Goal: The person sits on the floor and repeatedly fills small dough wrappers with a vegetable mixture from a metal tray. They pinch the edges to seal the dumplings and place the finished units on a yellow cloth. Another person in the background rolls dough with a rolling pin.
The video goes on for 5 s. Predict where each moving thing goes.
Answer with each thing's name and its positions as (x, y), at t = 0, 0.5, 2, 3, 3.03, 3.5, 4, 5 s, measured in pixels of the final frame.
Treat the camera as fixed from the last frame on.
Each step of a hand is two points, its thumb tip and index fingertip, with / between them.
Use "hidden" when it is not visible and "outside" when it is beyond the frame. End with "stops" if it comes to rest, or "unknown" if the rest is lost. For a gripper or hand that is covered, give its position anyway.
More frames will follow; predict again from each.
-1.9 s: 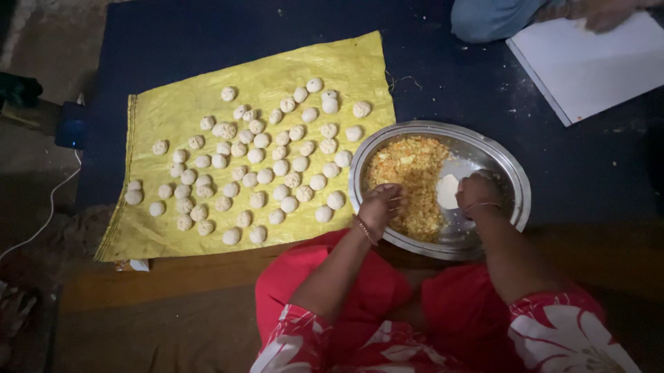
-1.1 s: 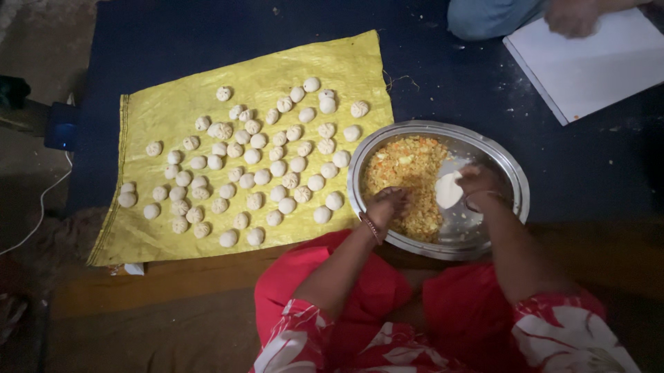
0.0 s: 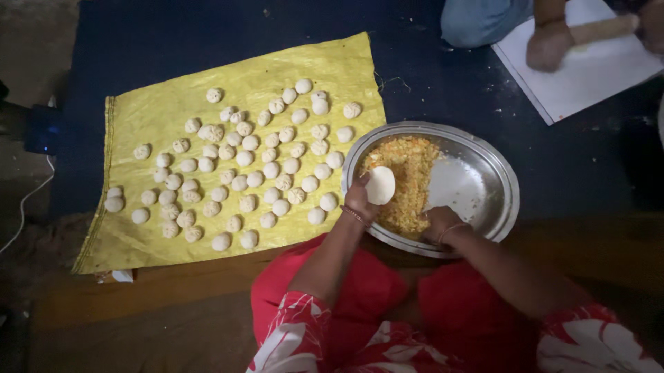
white dough wrapper: (380, 185) (381, 187) (397, 186) (399, 188) (400, 188) (393, 187) (394, 185) (400, 190)
small metal spoon: (425, 217) (426, 212) (422, 187) (415, 184) (415, 184) hidden hidden hidden
left hand: (367, 175)/(376, 173) (372, 174)/(381, 172) (380, 171)/(402, 171) (387, 173)/(405, 172) (387, 173)/(406, 172) (388, 177)/(396, 174) (379, 172)/(395, 171) (388, 175)/(405, 175)
right hand: (425, 232)/(423, 220) (430, 217)/(430, 209) (421, 190)/(416, 183) (416, 190)/(416, 184) (416, 190)/(416, 183) (436, 200)/(436, 197) (423, 235)/(430, 224) (417, 185)/(409, 180)

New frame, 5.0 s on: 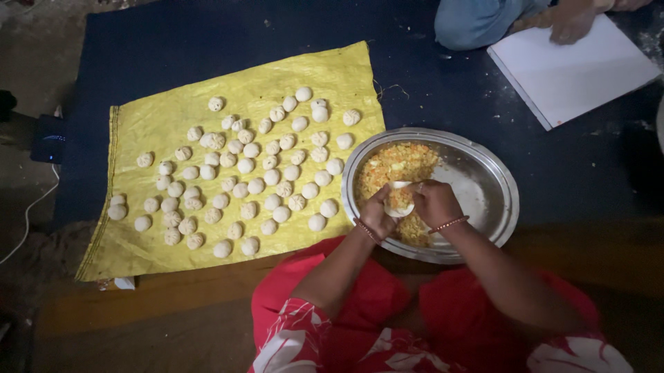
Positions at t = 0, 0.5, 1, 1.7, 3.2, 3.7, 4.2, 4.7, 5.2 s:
small metal spoon: hidden (419, 188) (430, 181) (446, 172) hidden hidden hidden hidden hidden
left hand: (387, 184)/(404, 184) (389, 181)/(406, 183) (400, 190)/(404, 181) (384, 173)/(408, 174) (411, 198)/(412, 191) (407, 200)/(411, 193) (400, 194)/(404, 186) (399, 193)/(406, 192) (404, 199)/(406, 192)
right hand: (415, 194)/(408, 189) (420, 187)/(415, 186) (439, 186)/(442, 196) (442, 195)/(443, 179) (419, 199)/(416, 185) (418, 201)/(412, 187) (420, 197)/(417, 191) (416, 203)/(413, 198) (416, 203)/(411, 190)

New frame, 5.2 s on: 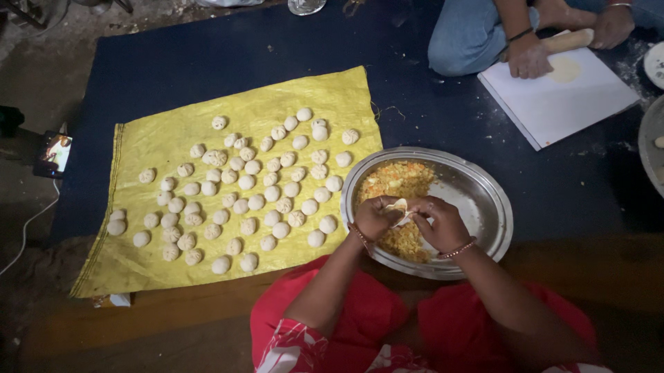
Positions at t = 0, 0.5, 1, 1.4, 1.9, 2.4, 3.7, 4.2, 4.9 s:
left hand: (401, 212)/(403, 205) (398, 203)/(399, 199) (399, 206)/(402, 196) (398, 205)/(404, 197) (399, 207)/(405, 201) (395, 208)/(396, 201) (396, 204)/(402, 200) (396, 199)/(404, 195) (398, 198)/(411, 192)

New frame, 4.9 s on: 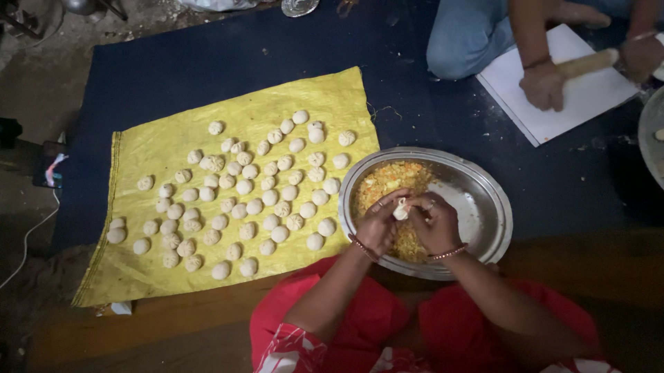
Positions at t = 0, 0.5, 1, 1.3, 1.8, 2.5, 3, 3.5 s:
right hand: (410, 207)/(408, 202) (405, 210)/(402, 206) (405, 213)/(402, 207) (404, 219)/(401, 210) (407, 215)/(404, 208) (404, 220)/(400, 214) (406, 215)/(405, 208) (410, 212)/(407, 209)

